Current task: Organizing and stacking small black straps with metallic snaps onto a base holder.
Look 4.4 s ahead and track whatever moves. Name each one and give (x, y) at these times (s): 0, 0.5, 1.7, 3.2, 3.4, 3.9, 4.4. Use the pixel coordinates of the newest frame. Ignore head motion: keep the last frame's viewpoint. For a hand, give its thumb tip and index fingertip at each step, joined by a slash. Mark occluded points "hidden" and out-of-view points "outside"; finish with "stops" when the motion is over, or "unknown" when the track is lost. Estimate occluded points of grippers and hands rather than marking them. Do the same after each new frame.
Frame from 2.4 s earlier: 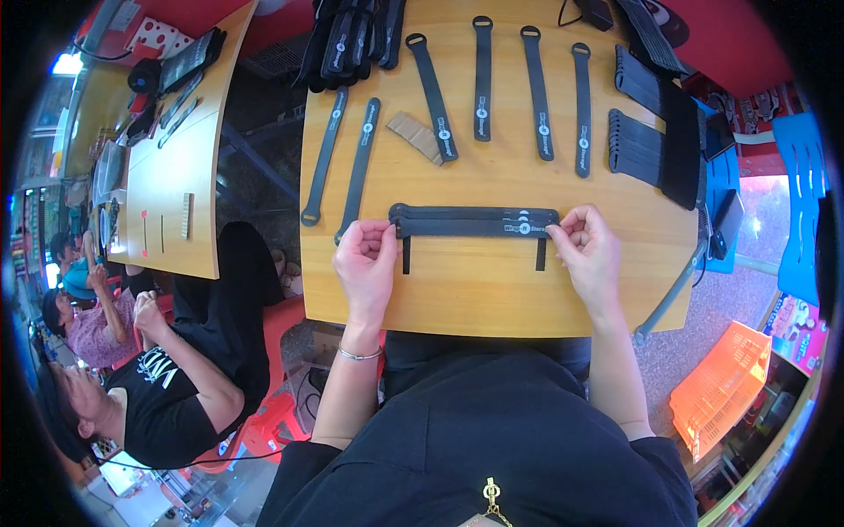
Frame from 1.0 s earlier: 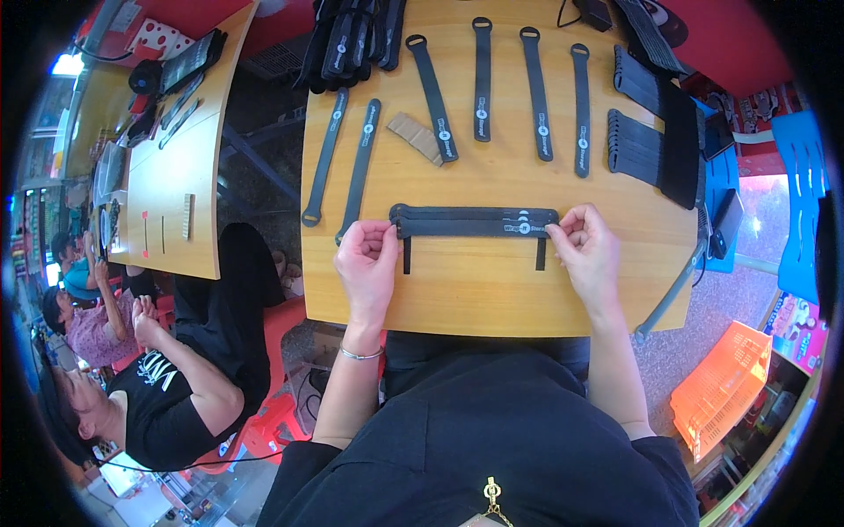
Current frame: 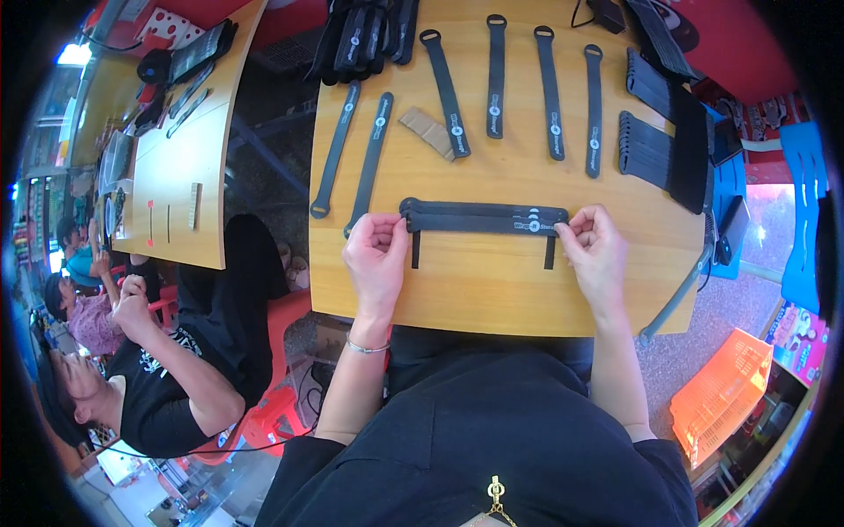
left hand: (405, 219)/(402, 218) (406, 218)/(401, 217) (423, 237)/(418, 211) (484, 261)/(478, 201) (502, 252)/(504, 196) (505, 253)/(509, 200) (504, 325)/(499, 256)
right hand: (563, 224)/(577, 225) (564, 222)/(577, 225) (560, 231)/(570, 217) (534, 258)/(559, 202) (512, 256)/(526, 197) (531, 240)/(541, 194) (501, 337)/(481, 324)

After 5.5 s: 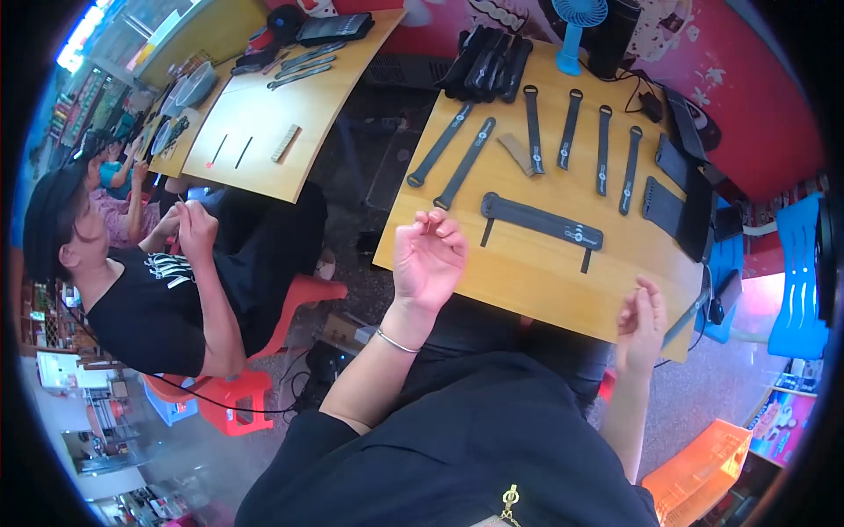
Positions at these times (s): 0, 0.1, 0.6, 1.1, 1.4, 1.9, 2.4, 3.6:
black strap with white logo: (686, 318) (686, 318) (686, 318) (682, 325) (685, 325) (589, 303) (550, 285) (545, 228)
left hand: (428, 217)/(427, 213) (423, 217)/(422, 212) (402, 219)/(403, 218) (429, 234)/(428, 236) (448, 240)/(448, 242) (485, 248)/(511, 252) (511, 275)/(511, 264) (482, 220)/(483, 211)
right hand: (641, 290)/(637, 276) (680, 298)/(678, 285) (709, 320)/(710, 310) (662, 360)/(670, 331) (662, 354)/(665, 339) (586, 311)/(578, 275) (556, 310)/(562, 262) (602, 261)/(604, 253)

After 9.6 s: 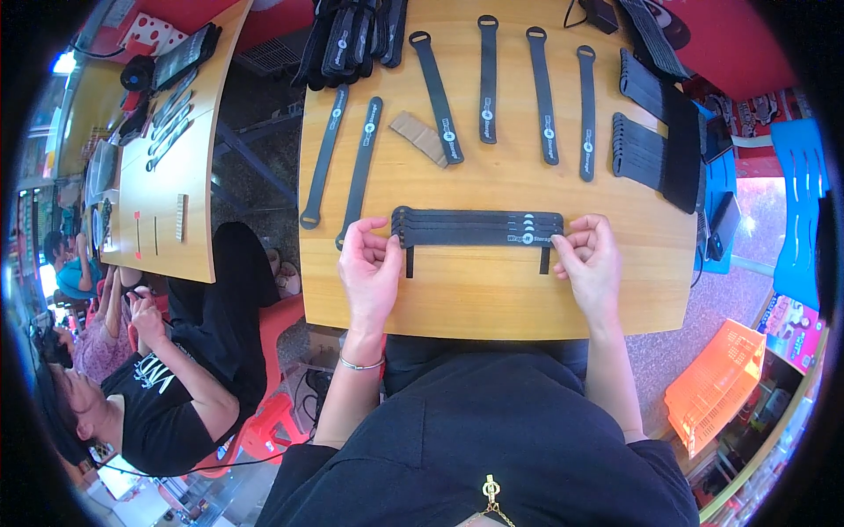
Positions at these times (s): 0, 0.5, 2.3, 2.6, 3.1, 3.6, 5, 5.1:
left hand: (400, 235)/(389, 221) (400, 235)/(388, 221) (400, 234)/(390, 221) (400, 234)/(390, 221) (400, 232)/(389, 221) (391, 234)/(384, 226) (478, 272)/(448, 212) (483, 275)/(453, 213)

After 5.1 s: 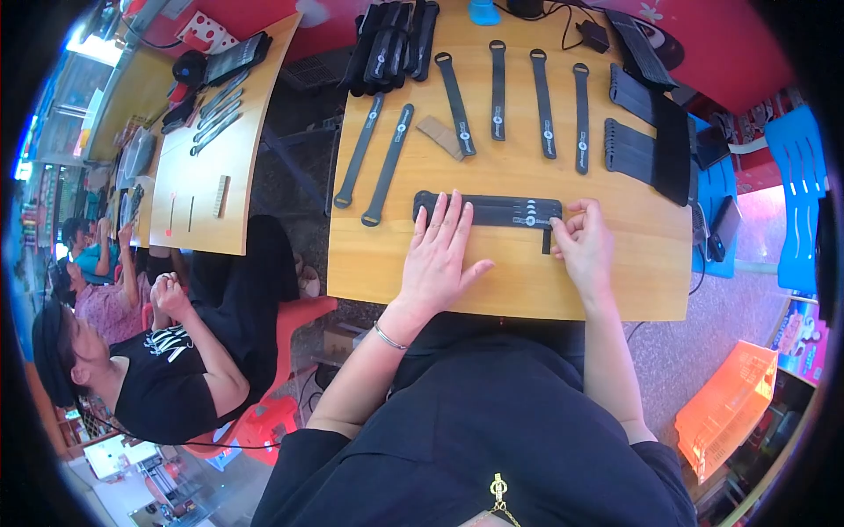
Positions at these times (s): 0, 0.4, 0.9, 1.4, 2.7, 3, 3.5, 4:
left hand: (493, 258)/(469, 200) (517, 271)/(493, 202) (520, 270)/(506, 205) (519, 275)/(509, 210) (505, 276)/(486, 212) (434, 232)/(425, 192) (410, 225)/(409, 180) (409, 227)/(414, 186)

